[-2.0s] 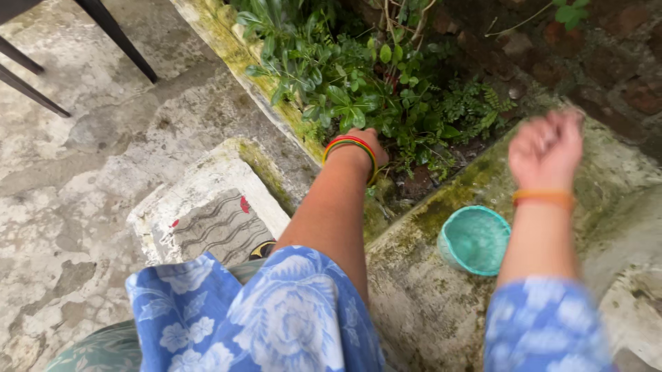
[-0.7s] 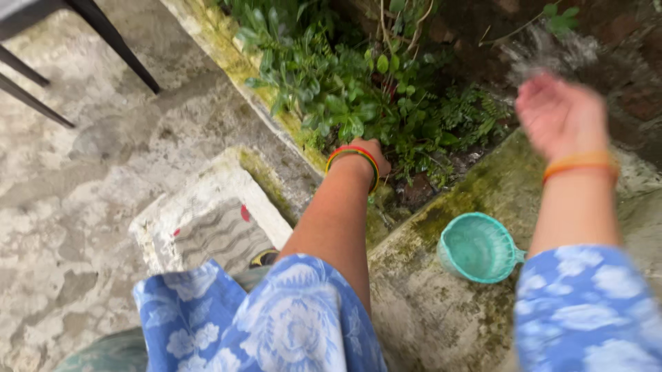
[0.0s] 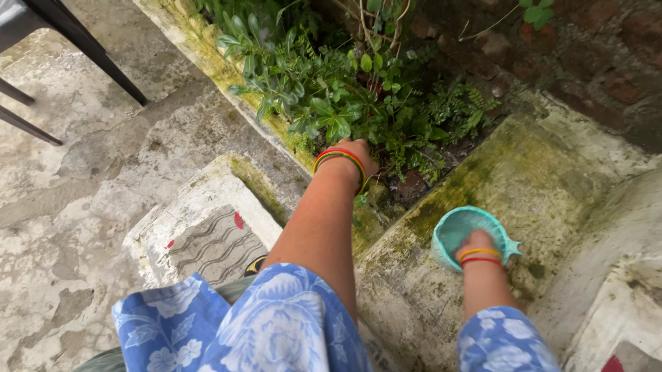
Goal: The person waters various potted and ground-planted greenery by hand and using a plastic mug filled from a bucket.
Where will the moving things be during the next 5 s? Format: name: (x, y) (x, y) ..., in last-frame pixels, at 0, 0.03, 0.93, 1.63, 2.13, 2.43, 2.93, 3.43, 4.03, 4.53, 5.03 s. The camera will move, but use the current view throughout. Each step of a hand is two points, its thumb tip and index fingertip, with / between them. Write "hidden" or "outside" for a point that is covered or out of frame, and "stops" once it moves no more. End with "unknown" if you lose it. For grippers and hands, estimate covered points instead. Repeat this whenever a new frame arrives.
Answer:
left hand: (373, 169)/(363, 148) (373, 169)/(362, 148) (378, 172)/(368, 147) (384, 171)/(374, 147) (387, 170)/(377, 145) (384, 172)/(373, 146) (390, 171)/(383, 145) (383, 170)/(376, 142) (389, 168)/(381, 143) (386, 169)/(376, 145) (378, 171)/(369, 145)
right hand: (480, 222)/(477, 223) (479, 224)/(476, 223) (490, 214)/(481, 223) (487, 220)/(471, 216) (512, 156)/(501, 151) (477, 236)/(468, 234) (488, 116)/(471, 103) (479, 203)/(475, 211) (482, 165)/(471, 161) (496, 137)/(484, 119) (467, 206)/(457, 206)

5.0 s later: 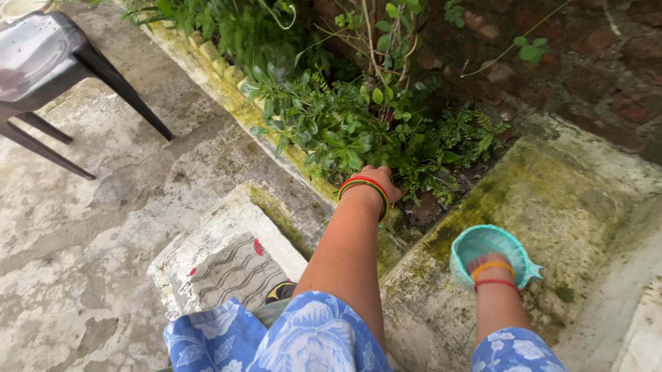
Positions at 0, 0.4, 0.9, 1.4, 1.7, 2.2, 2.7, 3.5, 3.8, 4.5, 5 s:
right hand: (487, 231)/(476, 231) (515, 171)/(497, 157) (490, 241)/(479, 237) (515, 129)/(500, 126) (496, 222)/(487, 225) (514, 154)/(497, 143) (497, 247)/(485, 243) (507, 236)/(502, 237) (516, 247)/(515, 251) (509, 107)/(506, 108) (509, 237)/(506, 241)

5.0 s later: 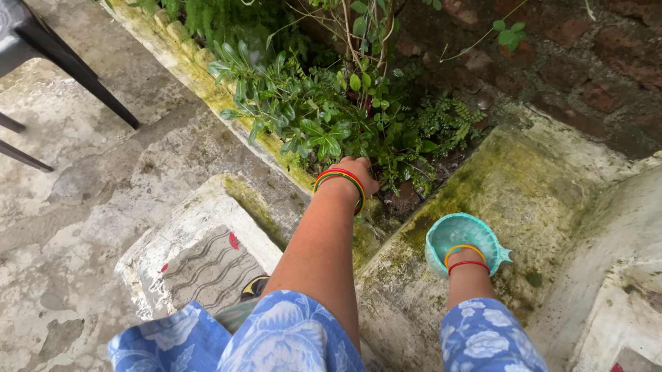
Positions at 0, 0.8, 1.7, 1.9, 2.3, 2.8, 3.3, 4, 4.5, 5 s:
turquoise plastic mug: (462, 245) (462, 245) (462, 245) (462, 245) (437, 241) (332, 107) (289, 135) (310, 126) (324, 146) (305, 157)
left hand: (375, 190)/(367, 162) (381, 186)/(375, 160) (381, 187)/(374, 162) (382, 187)/(376, 162) (367, 193)/(360, 165) (318, 124)/(297, 125) (309, 127)/(294, 121) (333, 114)/(318, 118) (345, 132)/(331, 125) (356, 146)/(342, 130)
right hand: (483, 220)/(481, 224) (463, 125)/(460, 135) (487, 53)/(483, 49) (461, 147)/(450, 135) (465, 219)/(464, 215) (379, 121)/(379, 108) (366, 132)/(359, 137) (420, 108)/(409, 97) (398, 143)/(393, 145) (388, 152)/(375, 154)

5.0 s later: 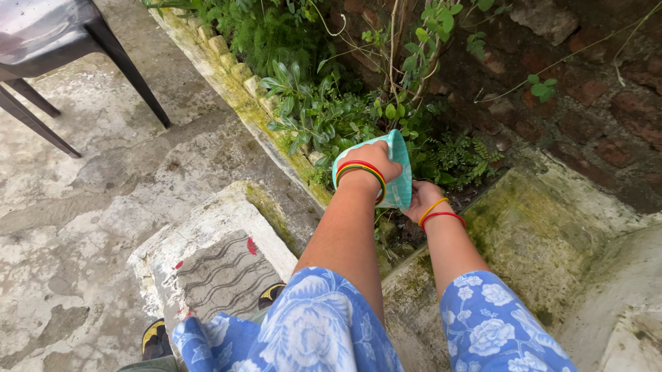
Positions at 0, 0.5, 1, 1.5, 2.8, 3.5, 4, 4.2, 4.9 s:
turquoise plastic mug: (381, 170) (378, 160) (383, 167) (378, 150) (352, 152) (313, 130) (349, 157) (352, 155) (353, 150)
left hand: (397, 170)/(384, 154) (387, 154)/(370, 145) (392, 158)/(376, 148) (401, 152)/(384, 141) (383, 144)/(369, 132) (349, 118)/(334, 122) (380, 148)/(366, 140) (382, 141)/(366, 134) (375, 132)/(358, 133)
right hand: (414, 181)/(402, 181) (450, 139)/(438, 132) (432, 171)/(422, 173) (406, 182)/(406, 181) (405, 156)/(394, 156) (438, 78)/(430, 73) (391, 164)/(381, 161) (392, 166)/(383, 162) (399, 149)/(392, 149)

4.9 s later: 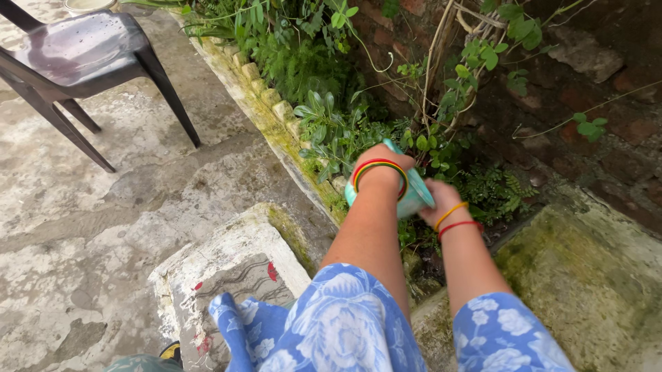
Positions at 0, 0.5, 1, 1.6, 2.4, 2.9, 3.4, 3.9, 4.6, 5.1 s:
turquoise plastic mug: (396, 186) (382, 177) (396, 187) (384, 183) (401, 195) (396, 190) (406, 206) (408, 191) (415, 193) (407, 209)
left hand: (409, 164)/(391, 164) (396, 153)/(380, 160) (413, 170)/(393, 165) (401, 159)/(383, 164) (418, 174)/(400, 171) (415, 167)/(394, 165) (422, 204)/(405, 187) (426, 178)/(404, 161) (429, 184)/(409, 164) (430, 198)/(414, 174)
right hand: (429, 180)/(421, 179) (442, 160)/(436, 158) (428, 178)/(417, 180) (521, 107)/(515, 94) (435, 202)/(428, 199) (480, 151)/(470, 153) (426, 204)/(415, 206) (437, 196)/(430, 194) (448, 183)/(436, 187) (419, 204)/(410, 205)

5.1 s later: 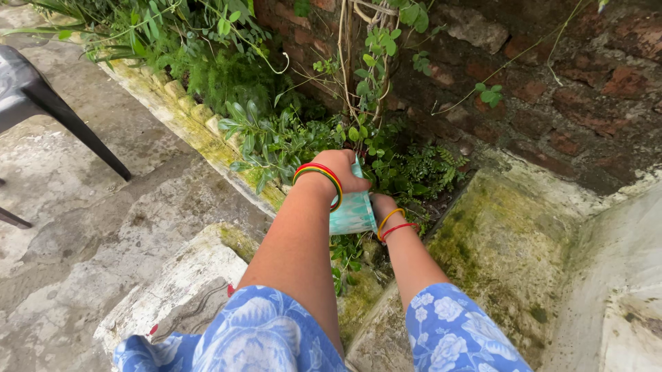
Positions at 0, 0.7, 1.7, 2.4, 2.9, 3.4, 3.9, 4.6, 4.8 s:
left hand: (366, 188)/(349, 167) (363, 177)/(343, 162) (361, 168)/(335, 152) (368, 184)/(356, 161) (358, 173)/(335, 153) (375, 181)/(356, 158) (361, 172)/(337, 152) (367, 176)/(350, 154) (367, 191)/(362, 163)
right hand: (367, 194)/(359, 196) (440, 111)/(429, 102) (414, 138)/(408, 134) (368, 193)/(357, 191) (435, 111)/(425, 99) (377, 195)/(367, 198) (401, 174)/(393, 170) (373, 190)/(367, 195) (365, 200)/(358, 198)

